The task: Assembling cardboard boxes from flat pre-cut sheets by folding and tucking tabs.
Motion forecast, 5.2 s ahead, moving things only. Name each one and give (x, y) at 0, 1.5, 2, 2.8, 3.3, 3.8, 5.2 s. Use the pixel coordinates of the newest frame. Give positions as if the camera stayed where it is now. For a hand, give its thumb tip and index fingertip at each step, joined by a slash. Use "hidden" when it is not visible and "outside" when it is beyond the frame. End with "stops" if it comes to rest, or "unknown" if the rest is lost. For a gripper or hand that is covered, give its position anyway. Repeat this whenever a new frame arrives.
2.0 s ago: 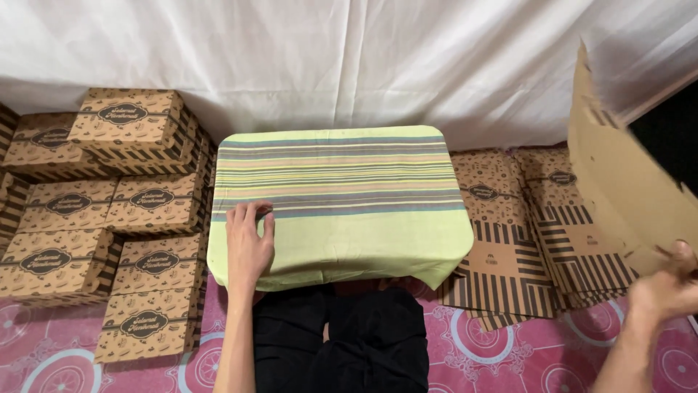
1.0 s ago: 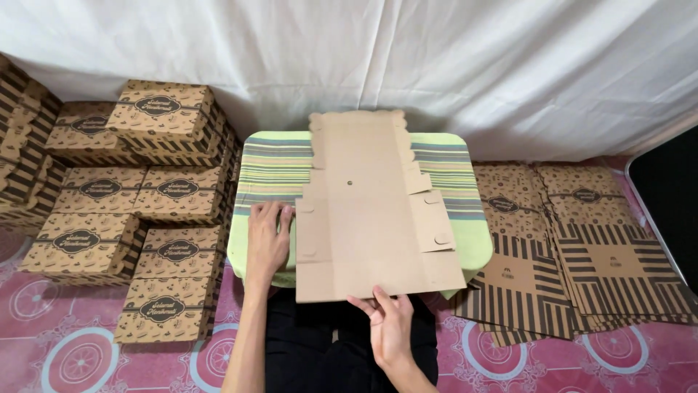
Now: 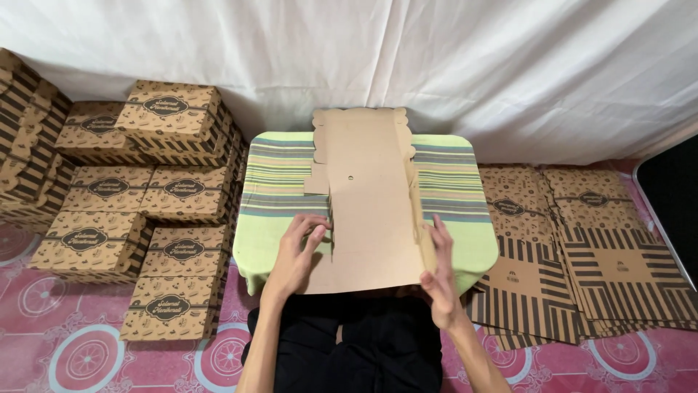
left hand: (322, 228)/(330, 230) (393, 244)/(368, 199) (398, 249)/(390, 193) (399, 257)/(394, 195) (396, 255)/(391, 193) (395, 256)/(388, 192) (371, 240)/(359, 204)
right hand: (424, 275)/(422, 224) (392, 208)/(389, 178) (393, 208)/(391, 179) (396, 214)/(397, 187) (405, 230)/(404, 203) (395, 220)/(394, 193) (402, 234)/(394, 213)

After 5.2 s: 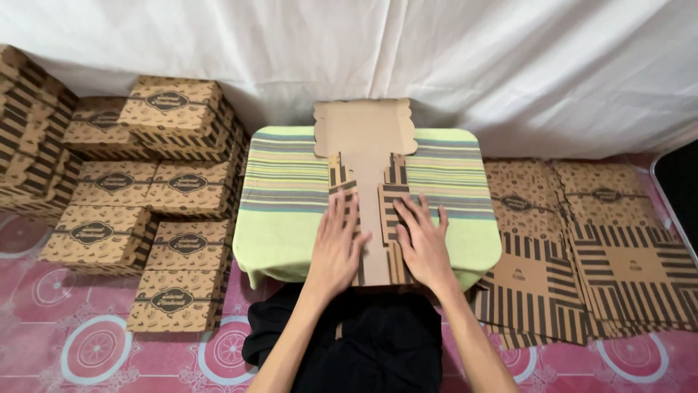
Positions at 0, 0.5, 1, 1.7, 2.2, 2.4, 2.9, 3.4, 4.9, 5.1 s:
left hand: (369, 233)/(357, 197) (345, 295)/(357, 273) (334, 220)/(345, 212) (322, 221)/(321, 201) (328, 226)/(317, 200) (329, 227)/(316, 201) (327, 223)/(314, 199) (330, 225)/(318, 201) (332, 225)/(320, 194) (331, 226)/(321, 194)
right hand: (401, 226)/(393, 205) (416, 278)/(410, 258) (433, 208)/(412, 198) (340, 243)/(326, 226) (338, 241)/(326, 229) (338, 242)/(326, 228) (337, 244)/(326, 229) (339, 240)/(327, 230) (334, 239)/(325, 232) (334, 238)/(326, 232)

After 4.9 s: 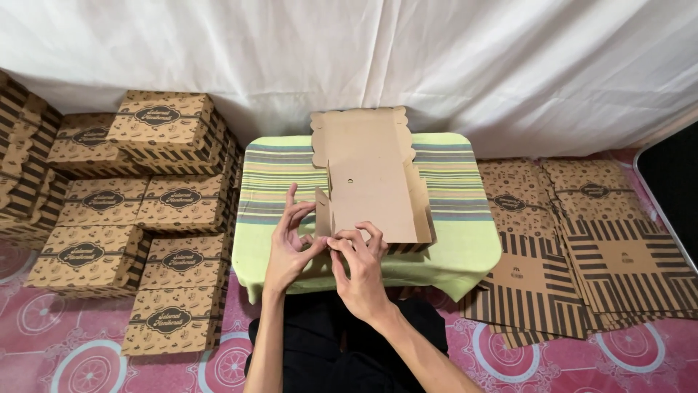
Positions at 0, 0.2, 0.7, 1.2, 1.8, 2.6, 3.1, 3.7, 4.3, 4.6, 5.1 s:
right hand: (332, 251)/(323, 245) (332, 251)/(324, 245) (334, 257)/(330, 239) (331, 256)/(326, 243) (332, 256)/(326, 245) (333, 249)/(325, 245) (332, 243)/(328, 242) (333, 245)/(322, 227) (328, 238)/(338, 248) stops

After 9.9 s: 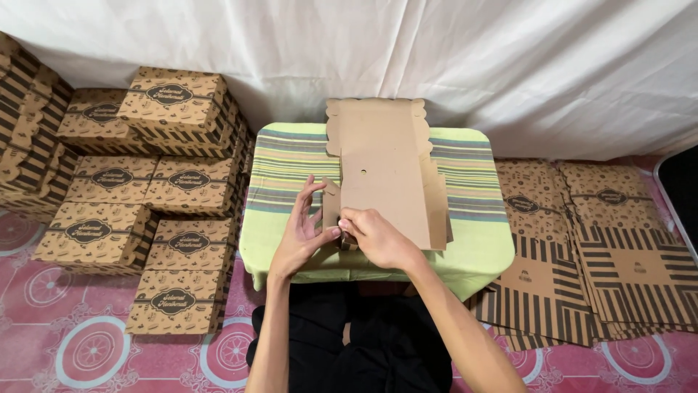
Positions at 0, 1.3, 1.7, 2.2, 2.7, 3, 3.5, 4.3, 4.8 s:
left hand: (340, 229)/(324, 184) (335, 233)/(313, 174) (338, 233)/(299, 169) (343, 232)/(328, 185) (353, 233)/(356, 231) (353, 232)/(357, 235) (340, 227)/(346, 232) (422, 257)/(418, 244) (441, 252)/(431, 239)
right hand: (347, 222)/(348, 240) (337, 233)/(349, 242) (345, 225)/(340, 230) (350, 235)/(351, 244) (365, 234)/(364, 243) (370, 230)/(364, 235) (453, 232)/(454, 218) (437, 240)/(438, 227) (447, 246)/(446, 238)

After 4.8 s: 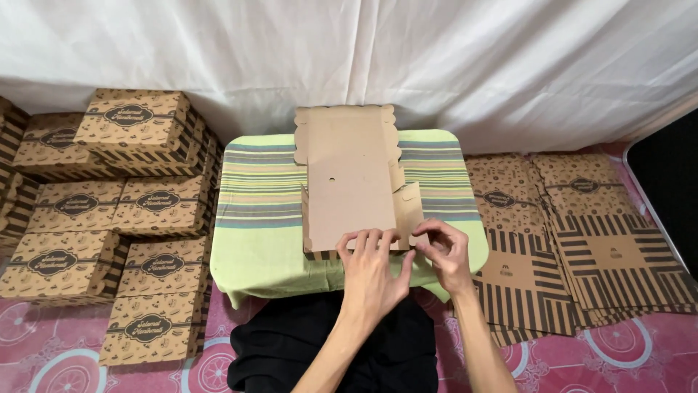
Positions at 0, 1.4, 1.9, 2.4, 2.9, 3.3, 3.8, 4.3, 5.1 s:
left hand: (410, 252)/(399, 241) (399, 238)/(399, 238) (396, 242)/(399, 238) (395, 242)/(402, 230) (400, 239)/(403, 217) (397, 236)/(398, 209) (388, 236)/(397, 224) (367, 205)/(371, 196) (307, 206)/(310, 164)
right hand: (417, 246)/(415, 238) (405, 244)/(408, 234) (404, 248)/(408, 237) (405, 250)/(409, 239) (406, 246)/(410, 235) (411, 241)/(407, 214) (408, 242)/(407, 223) (411, 238)/(404, 219) (403, 217)/(396, 167)

